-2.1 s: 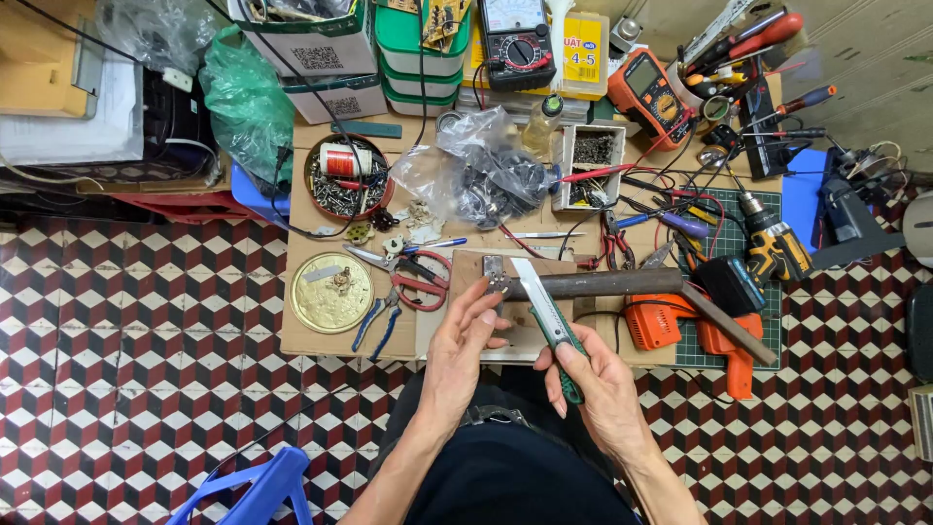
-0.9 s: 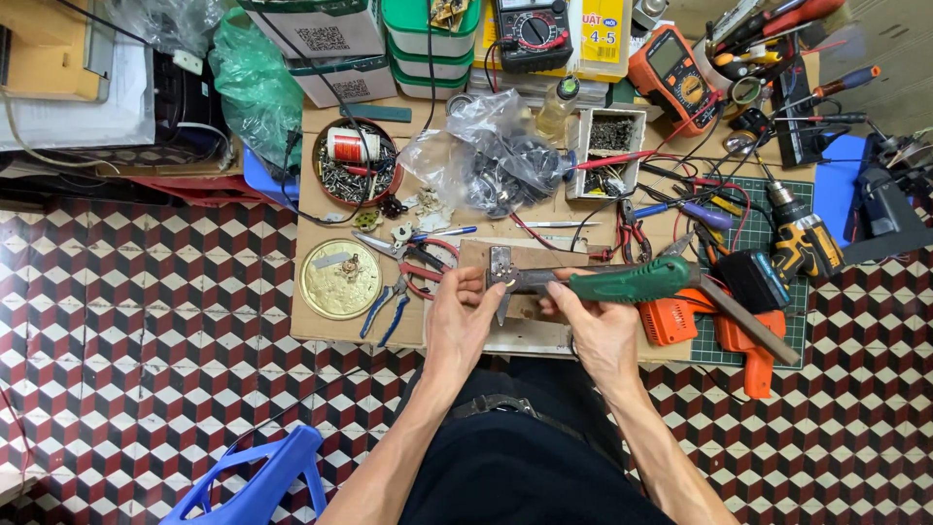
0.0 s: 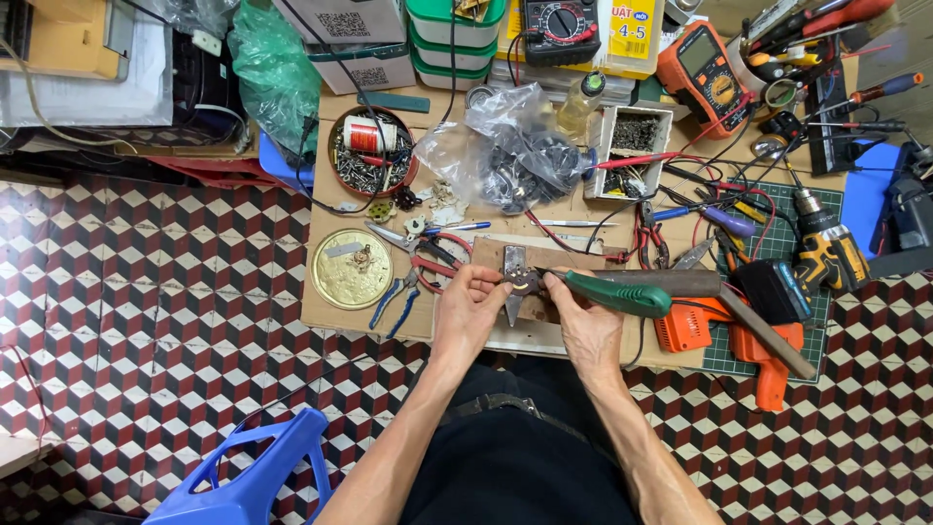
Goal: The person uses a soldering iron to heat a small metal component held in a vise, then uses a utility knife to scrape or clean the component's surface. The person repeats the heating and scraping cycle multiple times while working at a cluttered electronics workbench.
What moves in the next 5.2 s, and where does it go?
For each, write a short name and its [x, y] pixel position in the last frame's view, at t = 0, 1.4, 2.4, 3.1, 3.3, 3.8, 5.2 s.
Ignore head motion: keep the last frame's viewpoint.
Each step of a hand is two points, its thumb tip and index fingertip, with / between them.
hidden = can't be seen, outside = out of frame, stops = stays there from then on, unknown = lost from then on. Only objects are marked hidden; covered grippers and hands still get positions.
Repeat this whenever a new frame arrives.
green utility knife: [612, 295] [576, 288] stops
left hand: [508, 287]/[496, 281] [512, 276]/[498, 268] [508, 274]/[495, 267] [509, 276]/[492, 263] stops
right hand: [548, 282]/[550, 274] [529, 285]/[529, 270] stops

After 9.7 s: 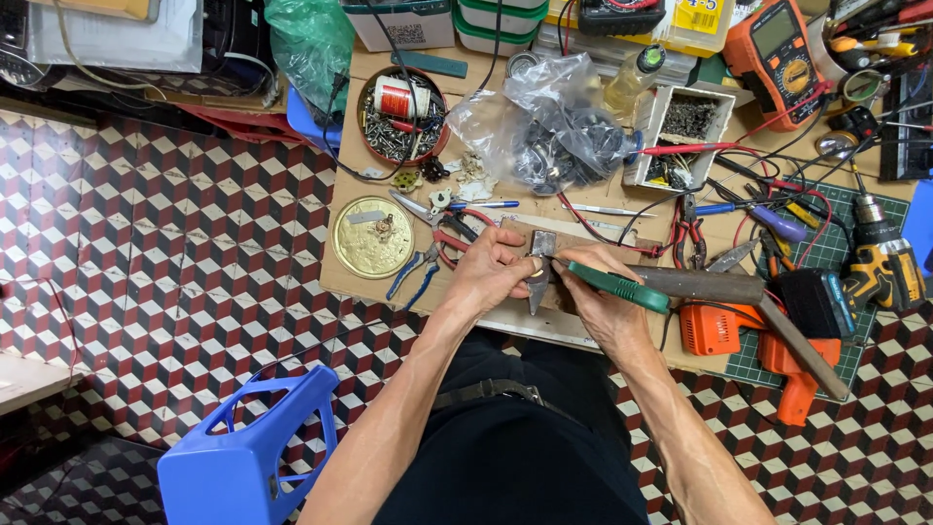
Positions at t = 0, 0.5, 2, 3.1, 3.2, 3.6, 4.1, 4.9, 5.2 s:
left hand: [538, 264]/[520, 242] [537, 264]/[521, 243] [537, 264]/[520, 242] [536, 264]/[519, 243] [537, 263]/[521, 243] [537, 263]/[521, 243] [536, 267]/[521, 256] [540, 265]/[527, 264] [540, 267]/[527, 264]

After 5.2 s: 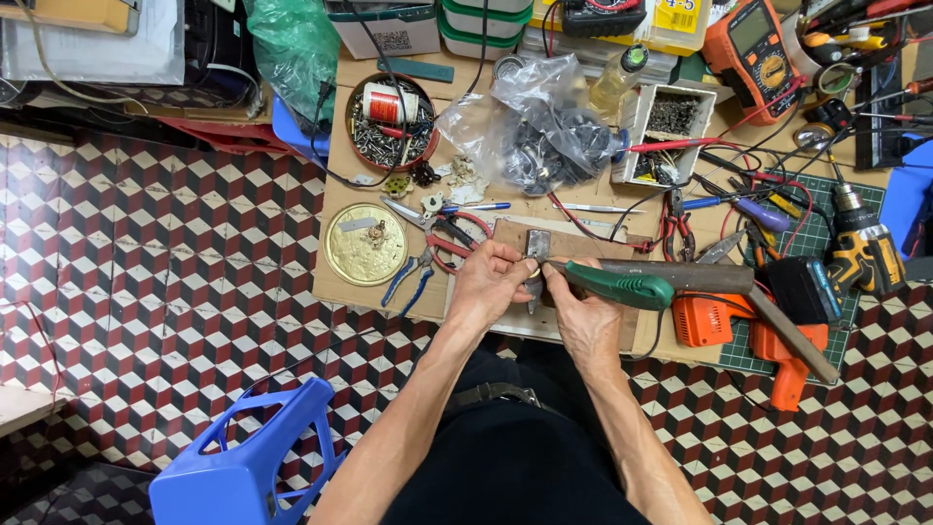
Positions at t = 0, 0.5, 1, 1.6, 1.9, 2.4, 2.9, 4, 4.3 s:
green utility knife: [614, 284] [613, 281] [614, 281] [610, 287] [647, 291] [794, 269] [755, 206] stops
small round metal component: [532, 268] [528, 264] [529, 263] [527, 264] [527, 269] [593, 292] [717, 286] [733, 276] [729, 277]
left hand: [532, 263]/[520, 260] [534, 264]/[525, 248] [529, 265]/[530, 249] [529, 266]/[523, 247] [527, 268]/[512, 242] [590, 283]/[589, 273] [722, 279]/[709, 252] [736, 270]/[715, 246] [732, 269]/[710, 248]
right hand: [547, 271]/[551, 265] [548, 268]/[552, 262] [547, 266]/[549, 260] [546, 270]/[547, 263] [566, 282]/[567, 270] [763, 305]/[752, 317] [742, 257]/[712, 256] [753, 253]/[733, 255] [750, 254]/[733, 255]

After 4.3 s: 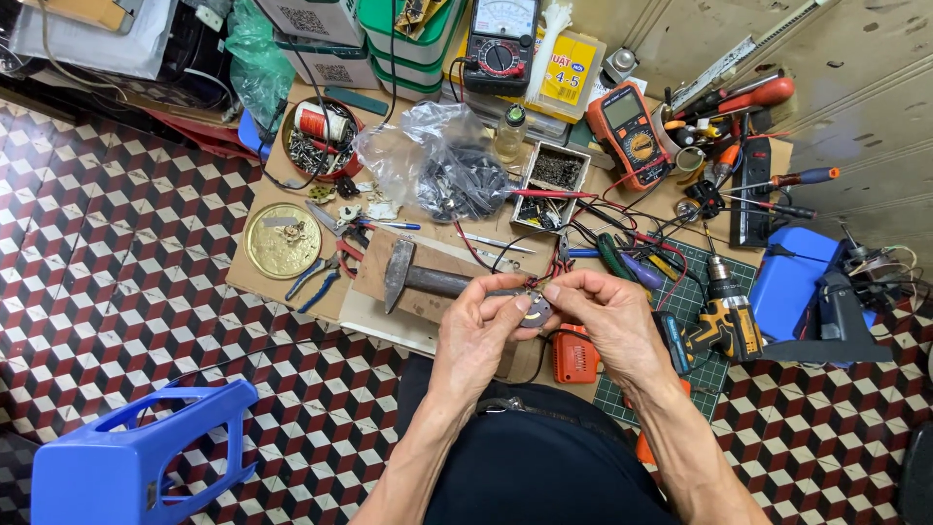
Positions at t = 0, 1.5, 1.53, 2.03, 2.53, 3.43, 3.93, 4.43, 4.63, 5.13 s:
small round metal component: [534, 308] [388, 301] [388, 301] [382, 307] [409, 312] [463, 321] [459, 330] [498, 321] [546, 298] [585, 266]
tool with large red handle: [760, 95] [760, 95] [760, 95] [760, 95] [760, 95] [760, 95] [768, 99] [756, 70] [727, 69] [696, 77]
left hand: [525, 297]/[523, 280] [381, 300]/[371, 297] [381, 301]/[371, 298] [375, 307]/[364, 303] unknown
right hand: [554, 290]/[545, 290] [724, 168]/[718, 159] [722, 170]/[717, 158] [698, 185]/[706, 169] [700, 196]/[718, 174] [647, 190]/[693, 166] [760, 127]/[778, 89] [733, 89]/[747, 65] [698, 91]/[710, 73] [647, 142]/[667, 81]

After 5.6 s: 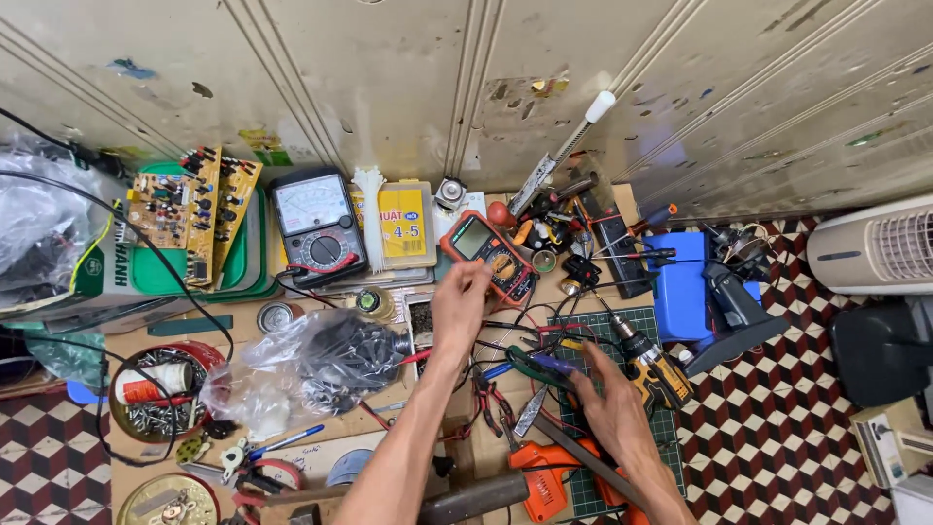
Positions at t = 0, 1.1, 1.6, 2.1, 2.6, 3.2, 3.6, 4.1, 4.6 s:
small round metal component: hidden hidden [467, 464] outside outside outside outside outside outside
thin metal file: hidden hidden [508, 373] [451, 487] outside outside outside outside outside
left hand: [487, 271]/[485, 272] [455, 257]/[449, 249] [457, 464]/[452, 449] outside outside/[288, 521] outside outside outside/[293, 519] outside/[296, 523]
right hand: [579, 374]/[590, 342] [559, 389]/[555, 374] [505, 371]/[482, 369] outside/[450, 518] outside outside outside outside outside

